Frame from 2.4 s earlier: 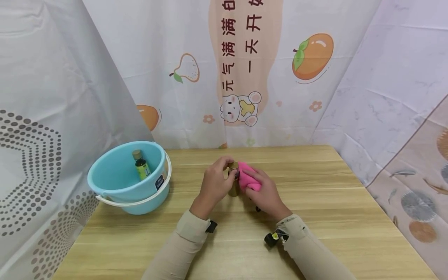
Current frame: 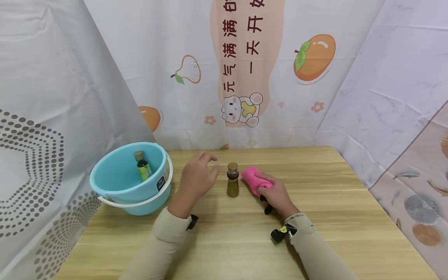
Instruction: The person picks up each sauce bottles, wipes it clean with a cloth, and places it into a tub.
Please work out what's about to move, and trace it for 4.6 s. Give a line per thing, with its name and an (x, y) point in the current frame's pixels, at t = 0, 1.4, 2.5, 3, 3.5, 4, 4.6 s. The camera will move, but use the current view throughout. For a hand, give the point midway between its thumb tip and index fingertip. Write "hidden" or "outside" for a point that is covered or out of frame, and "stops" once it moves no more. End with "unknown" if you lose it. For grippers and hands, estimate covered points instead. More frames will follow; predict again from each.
small brown spice bottle: (233, 183) (233, 183) (233, 183) (233, 183) (233, 183) (233, 183) (219, 168)
left hand: (214, 163) (143, 141) (149, 146) (207, 153) (235, 171) (235, 173) (220, 154)

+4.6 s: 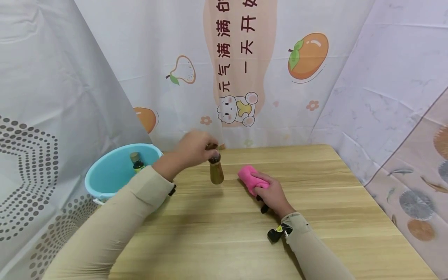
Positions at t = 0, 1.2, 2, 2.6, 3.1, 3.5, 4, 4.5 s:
small brown spice bottle: (216, 168) (147, 141) (148, 160) (150, 165) stops
pink cloth: (251, 179) (251, 180) (251, 180) (251, 180) (252, 179) (255, 179) (282, 184) hidden
left hand: (216, 153) (133, 118) (144, 145) (148, 156) stops
right hand: (251, 183) (251, 182) (251, 183) (251, 183) (251, 182) (256, 180) (281, 187) unknown

